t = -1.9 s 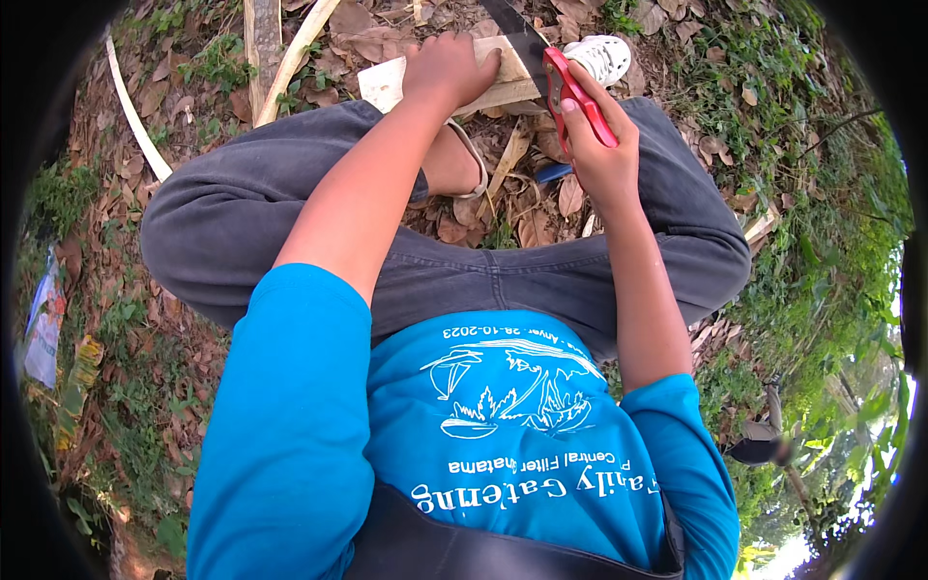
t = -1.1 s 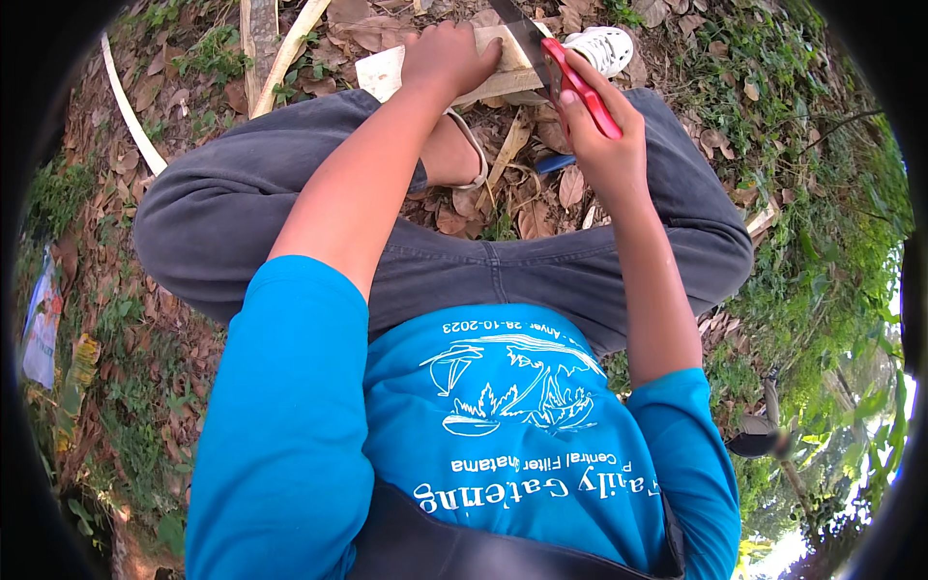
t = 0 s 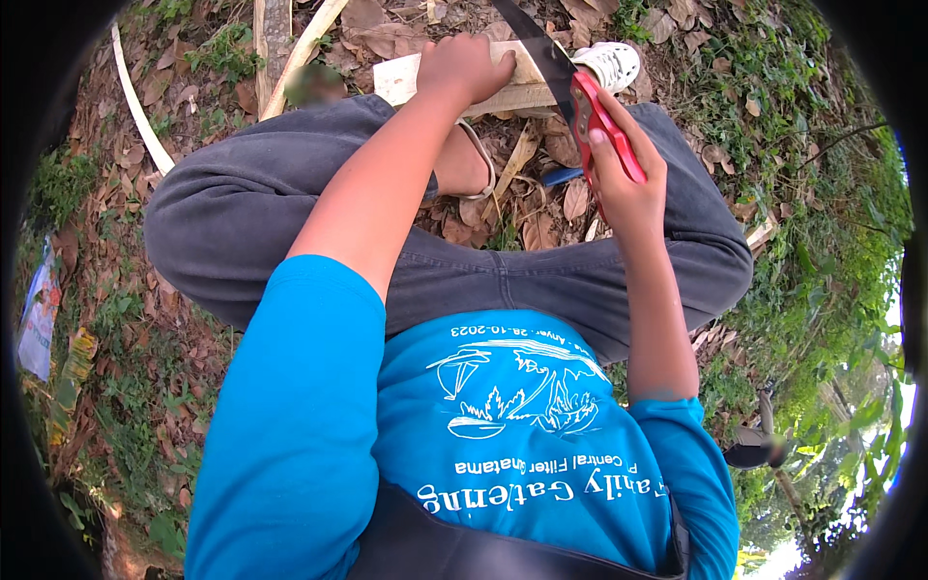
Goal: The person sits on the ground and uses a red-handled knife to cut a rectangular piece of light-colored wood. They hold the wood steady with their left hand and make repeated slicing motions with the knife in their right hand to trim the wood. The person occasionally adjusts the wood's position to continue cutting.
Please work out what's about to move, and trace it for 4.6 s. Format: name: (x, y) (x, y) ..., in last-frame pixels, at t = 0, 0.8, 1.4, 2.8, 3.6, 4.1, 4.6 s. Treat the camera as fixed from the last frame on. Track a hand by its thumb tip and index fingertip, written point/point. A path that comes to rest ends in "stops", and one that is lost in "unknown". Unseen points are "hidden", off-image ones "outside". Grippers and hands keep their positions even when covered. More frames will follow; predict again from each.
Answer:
red-handled hand saw: (564, 81) (597, 141) (592, 150) (574, 103) (594, 149) (594, 140) (612, 170)
right hand: (595, 131)/(600, 95) (632, 219)/(642, 179) (622, 236)/(634, 195) (603, 159)/(615, 122) (625, 237)/(638, 187) (615, 224)/(630, 173) (640, 268)/(655, 218)

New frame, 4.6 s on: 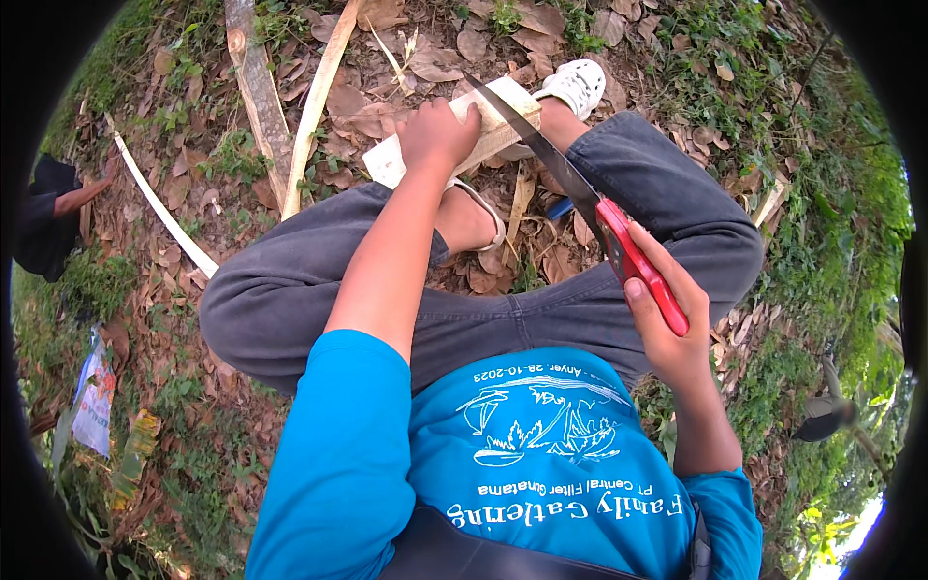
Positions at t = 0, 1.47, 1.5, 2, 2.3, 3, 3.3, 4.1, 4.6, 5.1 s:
red-handled hand saw: (583, 197) (543, 138) (542, 136) (563, 160) (561, 165) (556, 174) (560, 170) (554, 164) stops
rectangular light-colored wood block: (452, 133) (464, 136) (463, 135) (472, 137) stops
left hand: (474, 108)/(442, 110) (512, 151)/(459, 106) (513, 151)/(460, 106) (520, 154)/(469, 107) (522, 161)/(473, 111) (526, 165)/(477, 116) (527, 161)/(480, 114) (520, 157)/(470, 114) stops
right hand: (632, 280)/(635, 229) (618, 187)/(608, 131) (618, 188)/(610, 131) (601, 214)/(602, 169) (598, 221)/(599, 172) (592, 230)/(595, 183) (597, 225)/(603, 178) (596, 220)/(599, 173) stops

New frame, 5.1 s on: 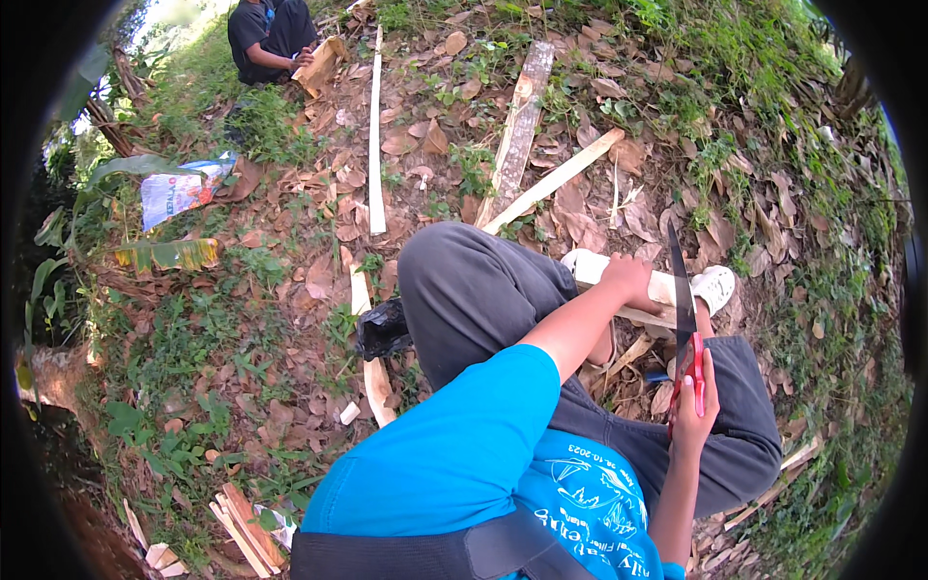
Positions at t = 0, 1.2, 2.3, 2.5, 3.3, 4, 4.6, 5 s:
red-handled hand saw: (686, 326) (696, 322) (687, 333) (692, 345) (685, 352) (686, 316) (685, 333) (688, 316)
left hand: (658, 319)/(641, 269) (658, 283)/(640, 267) (656, 277)/(638, 271) (654, 276)/(637, 269) (656, 276)/(637, 270) (657, 279)/(639, 269) (658, 281)/(639, 269) (662, 288)/(641, 271)
right hand: (691, 375)/(710, 347) (698, 370)/(714, 346) (684, 383)/(701, 362) (688, 401)/(707, 375) (678, 408)/(699, 383) (691, 358)/(705, 337) (682, 381)/(700, 358) (683, 355)/(701, 331)

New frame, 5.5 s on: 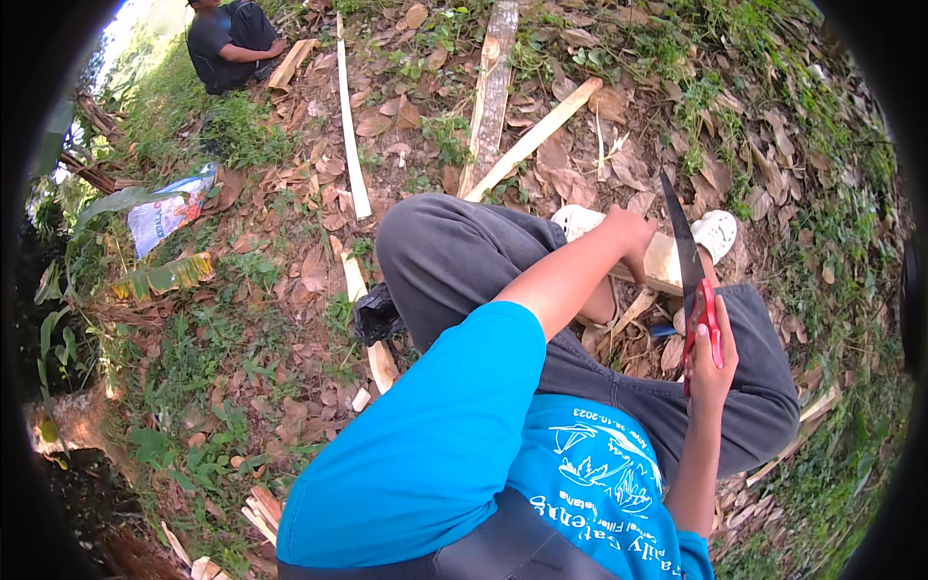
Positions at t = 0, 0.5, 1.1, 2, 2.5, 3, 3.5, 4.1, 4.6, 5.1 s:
red-handled hand saw: (693, 278) (692, 266) (702, 259) (696, 267) (693, 264) (694, 263) (691, 260) (694, 274) (695, 269) (696, 248)
rectangular light-colored wood block: (626, 246) (629, 230) (639, 230) (633, 230) (633, 230) (633, 230) (633, 230) (633, 230) (633, 230) (639, 225)
left hand: (639, 288)/(641, 231) (638, 268)/(650, 197) (657, 262)/(640, 217) outside outside outside outside outside (652, 189)/(633, 188) (650, 197)/(629, 206)
right hand: (701, 325)/(715, 300) (697, 325)/(716, 296) (714, 312)/(728, 280) (704, 326)/(720, 297) (700, 326)/(715, 293) (699, 326)/(715, 294) (699, 326)/(715, 295) (694, 332)/(709, 304) (690, 328)/(709, 301) (691, 293)/(710, 262)

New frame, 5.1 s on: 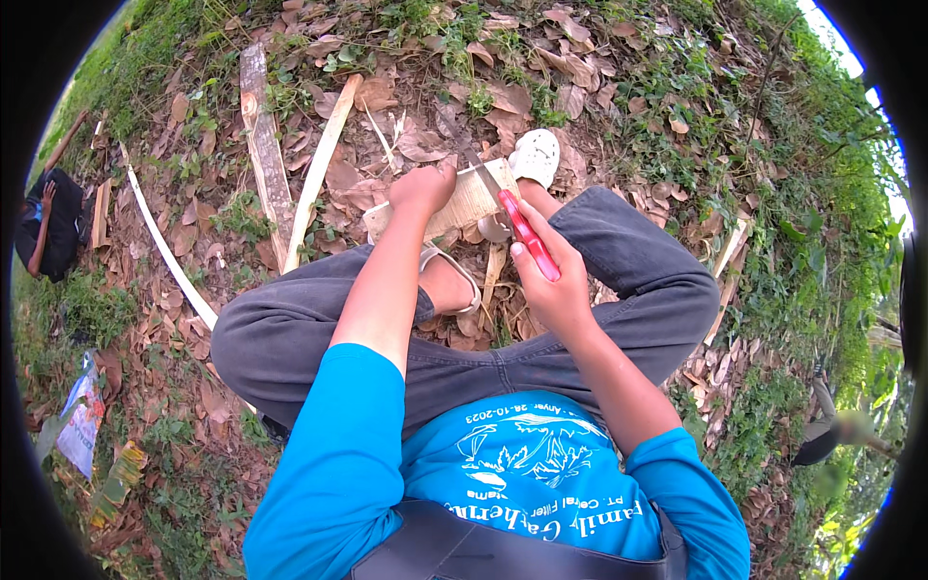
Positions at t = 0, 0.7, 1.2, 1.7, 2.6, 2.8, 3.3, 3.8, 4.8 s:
left hand: (446, 164)/(433, 181) (392, 154)/(378, 154) (434, 190)/(407, 169) (464, 180)/(433, 168) (468, 166)/(432, 189) (469, 166)/(434, 188) (464, 163)/(431, 185) (464, 176)/(436, 159) (471, 216)/(439, 164)

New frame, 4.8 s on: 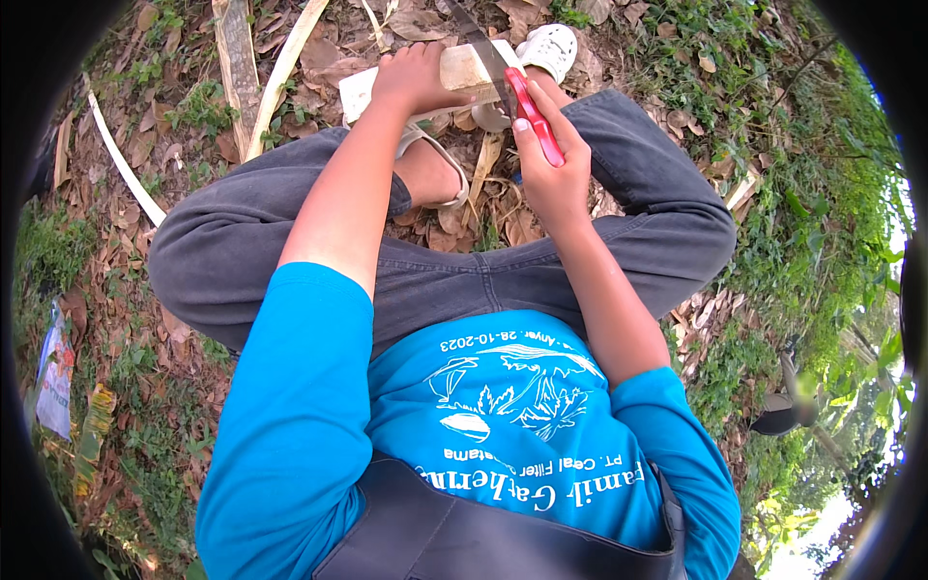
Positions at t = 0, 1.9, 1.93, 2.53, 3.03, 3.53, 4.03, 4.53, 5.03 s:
red-handled hand saw: (502, 78) (543, 142) (541, 136) (549, 148) (507, 91) (489, 69) (503, 83) (537, 134) (512, 102)
right hand: (518, 124)/(527, 87) (573, 218)/(582, 170) (565, 201)/(574, 154) (573, 219)/(583, 176) (527, 134)/(538, 96) (502, 95)/(509, 62) (526, 113)/(532, 76) (566, 192)/(574, 150) (541, 153)/(549, 113)

